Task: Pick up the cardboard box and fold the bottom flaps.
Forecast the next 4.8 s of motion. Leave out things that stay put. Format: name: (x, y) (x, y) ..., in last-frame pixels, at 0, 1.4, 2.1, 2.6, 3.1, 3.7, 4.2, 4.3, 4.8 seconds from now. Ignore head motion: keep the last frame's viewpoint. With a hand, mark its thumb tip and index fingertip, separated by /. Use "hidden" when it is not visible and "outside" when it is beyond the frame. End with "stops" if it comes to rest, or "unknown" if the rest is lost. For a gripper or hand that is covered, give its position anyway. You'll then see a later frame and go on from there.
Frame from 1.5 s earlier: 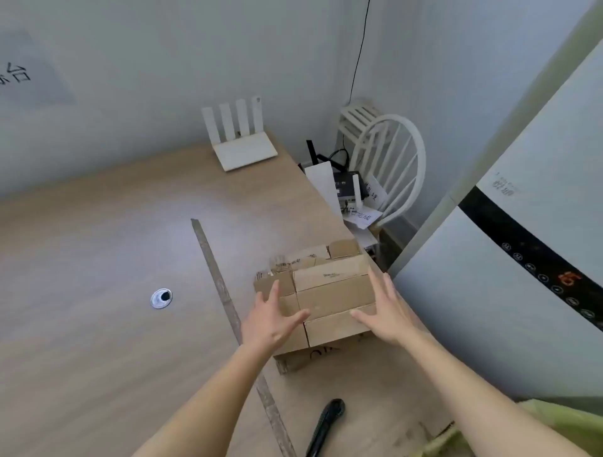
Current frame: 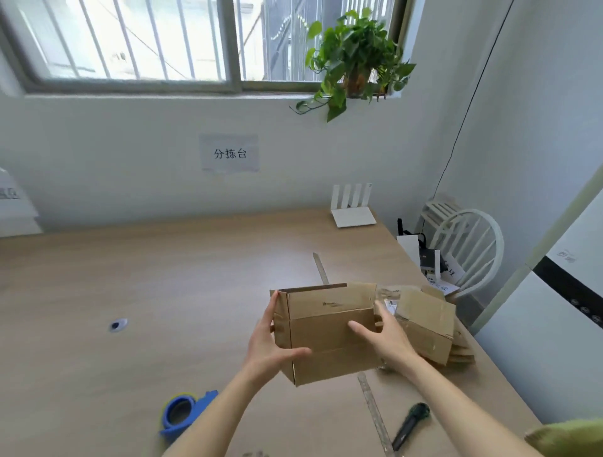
small cardboard box with white label: (328, 332) (282, 436) (276, 439) (276, 439) (272, 428) (273, 430) (275, 421) (275, 420) (274, 415)
left hand: (313, 355)/(279, 291) (258, 448)/(234, 405) (259, 456)/(227, 406) outside/(238, 416) (254, 440)/(250, 409) (254, 446)/(250, 421) (254, 432)/(244, 396) (255, 440)/(244, 402) (254, 433)/(244, 403)
right hand: (348, 321)/(373, 296) (313, 425)/(325, 409) (307, 441)/(303, 397) (306, 450)/(305, 388) (285, 441)/(298, 387) (280, 435)/(289, 410) (301, 420)/(300, 398) (299, 421)/(295, 402) (287, 426)/(293, 385)

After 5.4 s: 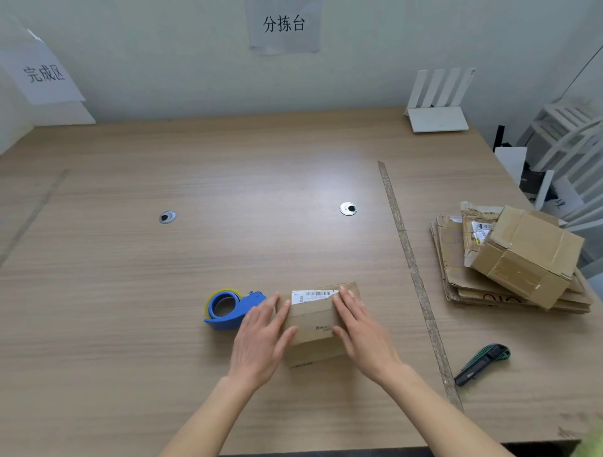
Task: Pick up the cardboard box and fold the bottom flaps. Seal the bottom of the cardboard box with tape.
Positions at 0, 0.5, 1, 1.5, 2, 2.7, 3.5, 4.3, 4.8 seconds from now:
small cardboard box with white label: (318, 324) (310, 322) (309, 321) (312, 319) (319, 309) (322, 302) (322, 302) (322, 302) (322, 293)
blue tape dispenser: (233, 309) (236, 306) (231, 325) (254, 318) (283, 318) (287, 310) (277, 303) (282, 297) (283, 300)
left hand: (294, 326)/(285, 300) (249, 329)/(248, 293) (219, 316)/(222, 296) (267, 317)/(264, 290) (297, 322)/(295, 292) (298, 316)/(297, 284) (292, 297)/(289, 276) (294, 292)/(291, 272) (294, 298)/(290, 280)
right hand: (335, 324)/(336, 292) (325, 322)/(326, 290) (324, 325)/(325, 292) (327, 323)/(322, 295) (317, 301)/(307, 303) (317, 302)/(313, 302) (366, 274)/(364, 279) (358, 265)/(359, 267) (348, 272)/(351, 274)

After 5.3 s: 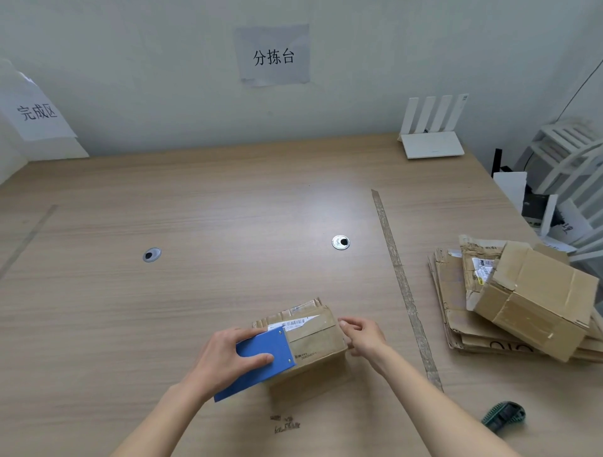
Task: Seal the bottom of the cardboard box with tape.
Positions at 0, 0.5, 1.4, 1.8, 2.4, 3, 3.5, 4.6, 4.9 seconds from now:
small cardboard box with white label: (305, 344) (299, 347) (287, 351) (308, 345) (300, 344) (304, 340) stops
blue tape dispenser: (256, 362) (251, 360) (200, 358) (157, 350) (131, 289) outside outside (226, 320) (229, 317)
left hand: (271, 358)/(268, 336) (267, 355)/(262, 335) (218, 353)/(223, 337) (173, 351)/(178, 333) (150, 291)/(156, 269) (23, 161)/(56, 123) (40, 110)/(69, 68) (249, 315)/(250, 301) (251, 313)/(250, 301)
right hand: (341, 324)/(339, 323) (322, 320)/(323, 294) (287, 370)/(289, 316) (305, 370)/(314, 318) (260, 340)/(281, 287) (171, 201)/(218, 236) (232, 204)/(252, 207) (355, 320)/(358, 315) (353, 325)/(355, 318)

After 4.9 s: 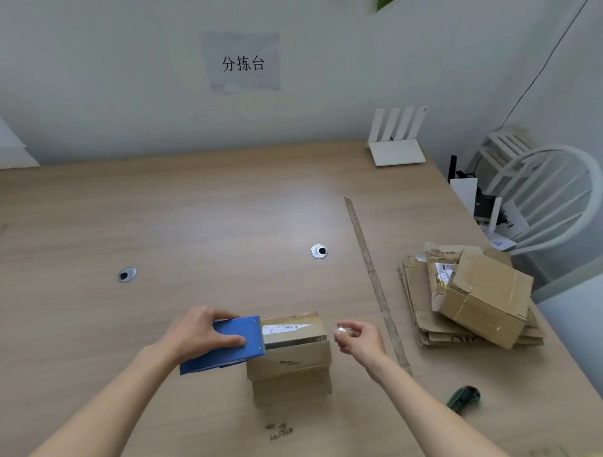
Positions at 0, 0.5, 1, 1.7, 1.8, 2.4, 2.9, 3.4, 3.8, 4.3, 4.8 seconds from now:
blue tape dispenser: (225, 344) (228, 343) (230, 344) (240, 344) (241, 345) (241, 343) (239, 341) (209, 334) (214, 348) (209, 341) (200, 354)
left hand: (246, 338)/(243, 326) (248, 338)/(245, 323) (250, 339)/(247, 325) (258, 335)/(254, 319) (258, 336)/(255, 320) (258, 338)/(255, 325) (256, 336)/(255, 318) (228, 333)/(230, 312) (230, 347)/(233, 327) (213, 354)/(212, 329) (214, 374)/(214, 341)
right hand: (337, 335)/(338, 328) (332, 345)/(333, 338) (335, 335)/(340, 330) (343, 332)/(347, 328) (343, 333)/(348, 328) (338, 344)/(341, 334) (275, 365)/(287, 316) (274, 361)/(292, 330) (275, 364)/(288, 323) (280, 347)/(284, 314) (303, 342)/(321, 309)

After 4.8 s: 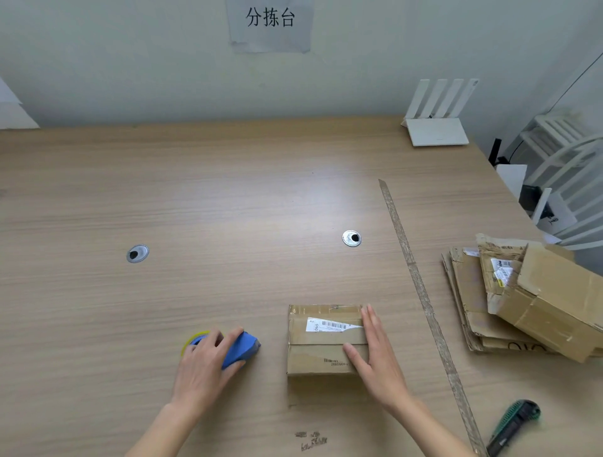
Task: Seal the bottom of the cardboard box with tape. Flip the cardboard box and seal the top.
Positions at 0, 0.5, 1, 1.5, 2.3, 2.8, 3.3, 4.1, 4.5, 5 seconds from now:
small cardboard box with white label: (327, 347) (340, 346) (343, 341) (346, 331) (328, 321) stops
blue tape dispenser: (222, 349) (221, 358) (221, 358) (221, 358) (220, 356) (238, 352) (258, 342) (264, 363) (269, 365) (270, 369)
left hand: (239, 372)/(239, 336) (312, 346)/(298, 326) (312, 345)/(296, 322) (326, 341)/(312, 315) (265, 355)/(247, 329) (248, 357)/(239, 328) (270, 356)/(264, 321) (277, 363)/(272, 327) (287, 362)/(281, 334) (289, 364)/(283, 338)
right hand: (345, 343)/(364, 306) (373, 347)/(384, 325) (376, 349)/(385, 332) (356, 356)/(365, 321) (346, 352)/(340, 315) (302, 339)/(292, 313) (292, 335)/(274, 327) (348, 342)/(345, 338) (356, 352)/(356, 328) (358, 355)/(361, 337)

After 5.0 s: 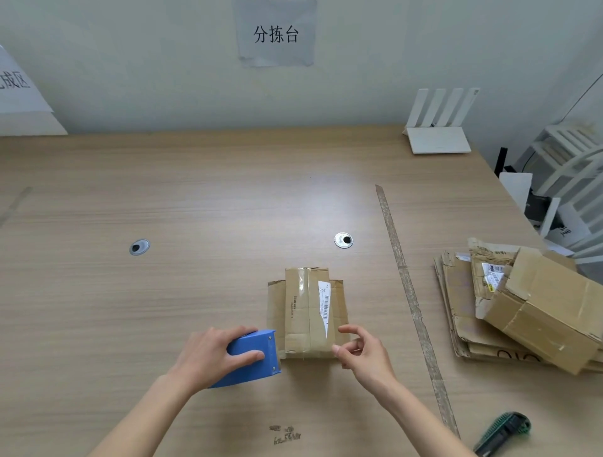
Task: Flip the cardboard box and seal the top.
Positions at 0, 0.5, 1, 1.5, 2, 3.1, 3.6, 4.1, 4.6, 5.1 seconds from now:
blue tape dispenser: (246, 358) (247, 356) (247, 350) (233, 350) (236, 349) (237, 342) (217, 335) (208, 338) stops
left hand: (259, 351)/(260, 328) (263, 348)/(261, 327) (261, 342)/(261, 322) (249, 341)/(250, 320) (251, 343)/(238, 328) (252, 337)/(234, 335) (236, 341)/(228, 320) (285, 355)/(283, 319) (282, 363)/(289, 327) (278, 356)/(292, 318)
right hand: (333, 350)/(338, 333) (334, 354)/(337, 351) (342, 326)/(338, 315) (285, 340)/(289, 312) (277, 342)/(287, 308) (275, 350)/(285, 315) (271, 358)/(283, 307) (282, 355)/(290, 307) (317, 361)/(309, 315) (318, 362)/(314, 319)

